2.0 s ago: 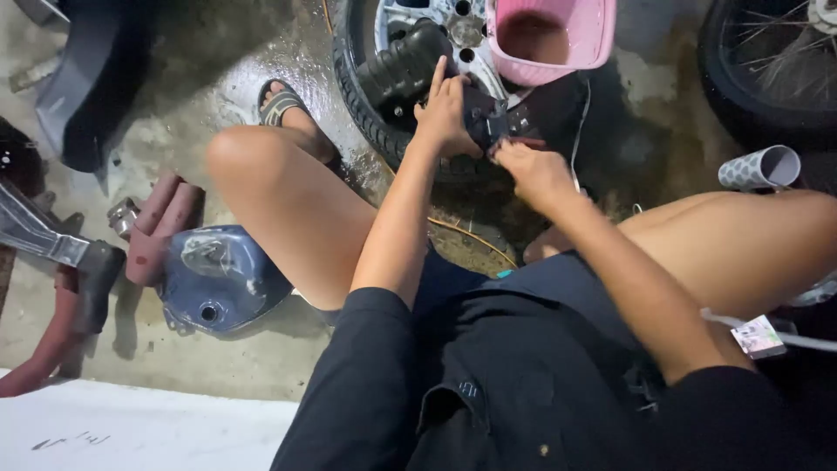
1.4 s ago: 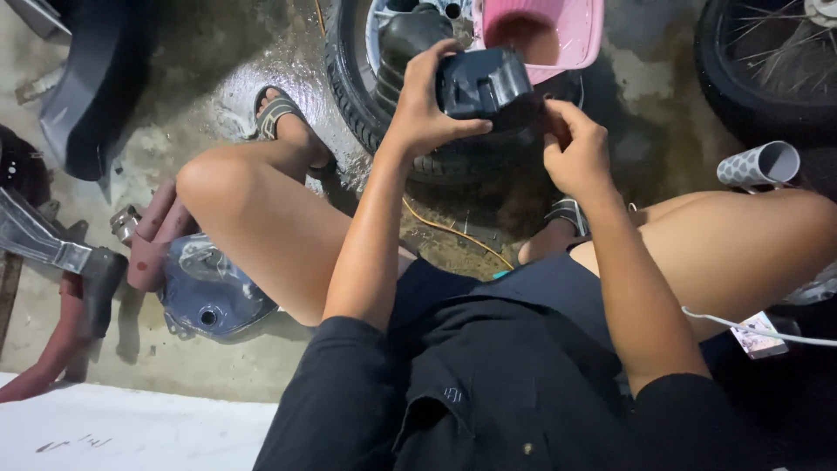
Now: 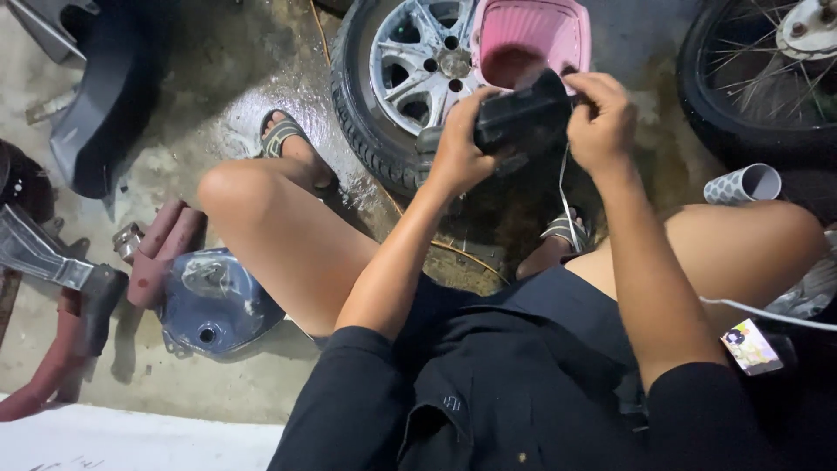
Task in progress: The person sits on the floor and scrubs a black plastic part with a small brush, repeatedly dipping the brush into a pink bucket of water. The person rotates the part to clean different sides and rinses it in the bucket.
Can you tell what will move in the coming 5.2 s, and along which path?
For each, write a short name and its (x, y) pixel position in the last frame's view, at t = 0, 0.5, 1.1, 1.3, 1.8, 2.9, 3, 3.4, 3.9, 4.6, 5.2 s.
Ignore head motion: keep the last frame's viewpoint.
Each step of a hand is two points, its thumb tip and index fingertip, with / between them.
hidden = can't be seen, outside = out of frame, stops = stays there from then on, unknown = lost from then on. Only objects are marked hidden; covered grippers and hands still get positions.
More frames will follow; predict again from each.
black plastic housing: (507, 120) (506, 127) (502, 123) (504, 124) (499, 122) (505, 111) (507, 119) (503, 110) (501, 111) (512, 119) (460, 104)
small reddish-brown scrubbing pad: (572, 81) (538, 93) (538, 79) (548, 71) (546, 66) (515, 92) (553, 69) (517, 94) (517, 93) (585, 66) (512, 112)
left hand: (506, 148)/(501, 93) (519, 152)/(510, 98) (523, 144)/(507, 94) (529, 149)/(508, 95) (517, 143)/(504, 88) (506, 135)/(498, 86) (520, 147)/(509, 89) (508, 134)/(501, 90) (517, 146)/(501, 88) (498, 148)/(488, 79) (452, 104)/(435, 40)
right hand: (588, 105)/(565, 80) (554, 123)/(525, 121) (540, 126)/(517, 117) (539, 114)/(527, 93) (526, 110)/(520, 91) (501, 133)/(493, 135) (543, 89)/(532, 95) (501, 135)/(494, 136) (491, 130)/(490, 137) (589, 73)/(580, 68) (505, 132)/(506, 118)

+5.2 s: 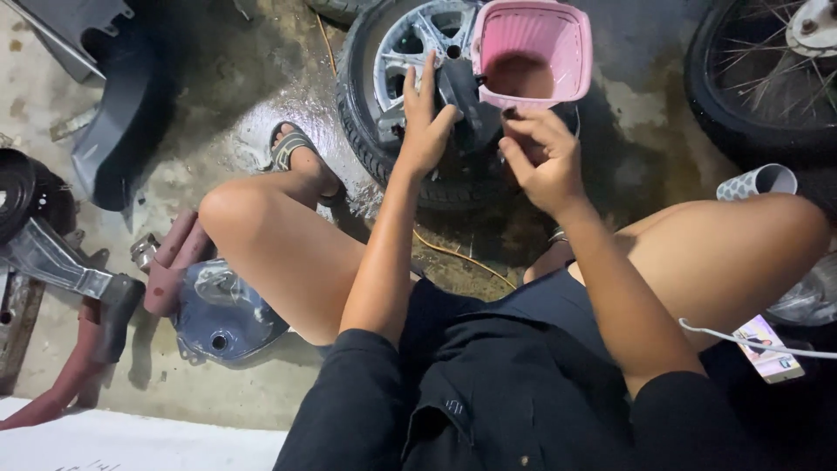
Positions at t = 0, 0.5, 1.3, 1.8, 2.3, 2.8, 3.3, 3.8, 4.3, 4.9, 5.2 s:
black plastic housing: (460, 113) (465, 108) (459, 102) (506, 125) (510, 119) (508, 118) (511, 120) (510, 120) (513, 121) (504, 119) (501, 120)
small reddish-brown scrubbing pad: (511, 119) (513, 119) (497, 104) (549, 101) (532, 117) (537, 107) (541, 106) (547, 101) (556, 92) (532, 107) (527, 108)
left hand: (452, 112)/(434, 51) (494, 150)/(449, 75) (480, 151)/(443, 80) (520, 175)/(489, 101) (526, 153)/(492, 107) (531, 152)/(495, 108) (526, 167)/(497, 107) (534, 156)/(502, 105) (535, 158)/(501, 105) (535, 160)/(497, 106) (535, 150)/(493, 108)
right hand: (504, 139)/(505, 125) (514, 138)/(513, 128) (512, 121)/(497, 115) (574, 117)/(541, 108) (519, 159)/(510, 130) (522, 144)/(512, 138) (525, 133)/(516, 132) (540, 114)/(531, 126) (558, 93)/(547, 98) (530, 123)/(517, 134) (523, 132)/(511, 133)

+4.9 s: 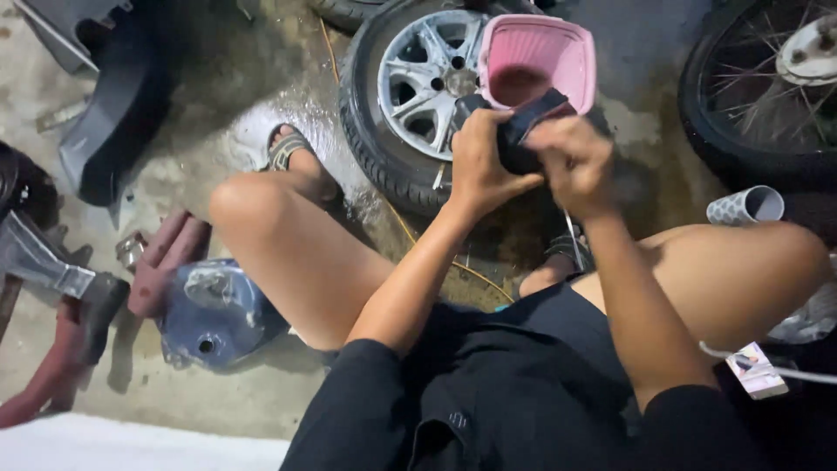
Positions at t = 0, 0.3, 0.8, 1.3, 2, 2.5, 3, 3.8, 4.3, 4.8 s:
black plastic housing: (515, 132) (513, 133) (507, 133) (511, 126) (508, 153) (504, 145) (501, 138) stops
small reddish-brown scrubbing pad: (544, 122) (540, 123) (539, 116) (546, 112) (562, 114) (554, 121) (533, 136) (525, 144) (530, 133) (540, 112)
left hand: (544, 174)/(509, 118) (545, 164)/(505, 120) (536, 174)/(498, 112) (538, 175)/(496, 109) (519, 202)/(485, 142) (522, 194)/(490, 136) (519, 194)/(487, 134) (514, 196)/(482, 140) (522, 189)/(484, 135) (517, 185)/(478, 130)
right hand: (542, 137)/(528, 148) (535, 145)/(522, 146) (527, 127)/(520, 140) (535, 126)/(528, 144) (552, 118)/(543, 128) (549, 129)/(536, 139) (521, 154)/(521, 176) (504, 172)/(505, 180) (510, 162)/(509, 177) (539, 116)/(523, 123)

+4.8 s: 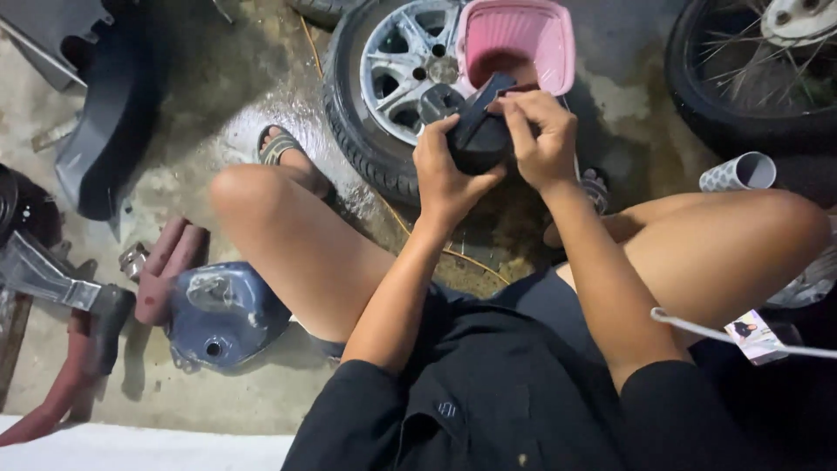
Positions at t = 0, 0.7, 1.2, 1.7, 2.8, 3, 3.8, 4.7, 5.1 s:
black plastic housing: (477, 127) (491, 128) (491, 122) (497, 127) (476, 127) (473, 123) (482, 118) stops
small reddish-brown scrubbing pad: (510, 97) (524, 113) (506, 127) (515, 130) (520, 100) (504, 104) (508, 108) (512, 103) (516, 99)
left hand: (499, 171)/(454, 119) (514, 178)/(483, 119) (509, 171)/(473, 120) (513, 172)/(487, 122) (496, 176)/(455, 116) (495, 168)/(456, 111) (506, 169)/(467, 109) stops
right hand: (509, 101)/(495, 109) (518, 130)/(508, 135) (491, 145)/(488, 150) (501, 155)/(500, 152) (512, 114)/(511, 121) (493, 127)/(490, 133) (499, 123)/(495, 135) (496, 124)/(503, 130) (506, 112)/(508, 125)

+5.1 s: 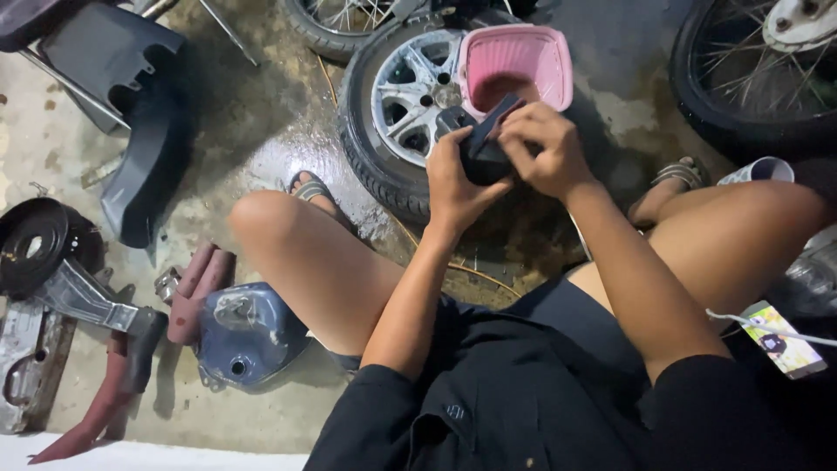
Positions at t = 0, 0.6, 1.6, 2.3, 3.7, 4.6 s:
small reddish-brown scrubbing pad: (509, 118) (511, 110) (510, 112) (484, 130) (500, 119) (526, 103)
right hand: (500, 131)/(503, 142) (510, 124)/(505, 126) (506, 128)/(505, 144) (483, 150)/(484, 165) (506, 133)/(491, 141) (524, 109)/(522, 120)

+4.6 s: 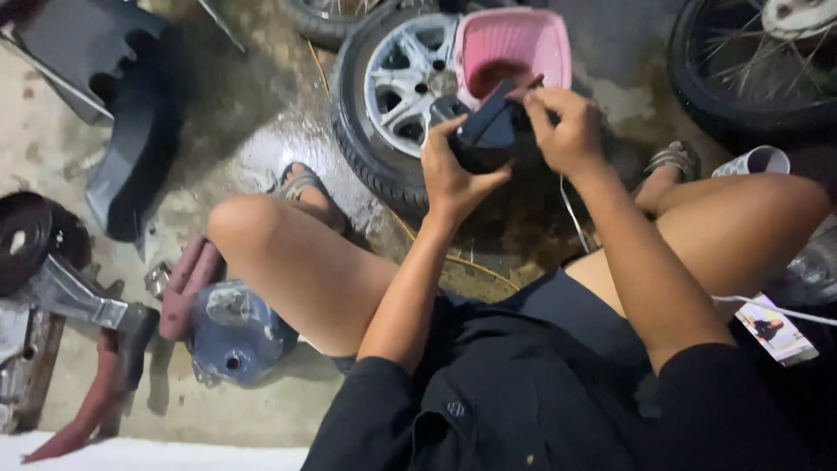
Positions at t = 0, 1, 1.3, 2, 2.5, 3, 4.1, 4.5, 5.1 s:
black plastic housing: (484, 130) (472, 127) (480, 120) (459, 117) (482, 132) (480, 136) (488, 141) (487, 138) (500, 135)
small reddish-brown scrubbing pad: (527, 89) (486, 116) (525, 80) (543, 82) (513, 93) (513, 98) (493, 120) (506, 111) (534, 86)
left hand: (508, 167)/(458, 120) (502, 167)/(454, 120) (496, 158)/(449, 117) (474, 148)/(423, 121) (513, 169)/(464, 121) (508, 164)/(462, 122) (525, 185)/(483, 126) (523, 185)/(479, 127) (521, 175)/(481, 125)
right hand: (525, 95)/(523, 107) (490, 139)/(485, 150) (533, 92)/(535, 115) (540, 102)/(534, 89) (537, 161)/(513, 106) (525, 163)/(511, 103) (492, 139)/(490, 151) (504, 121)/(504, 135) (539, 86)/(537, 103)

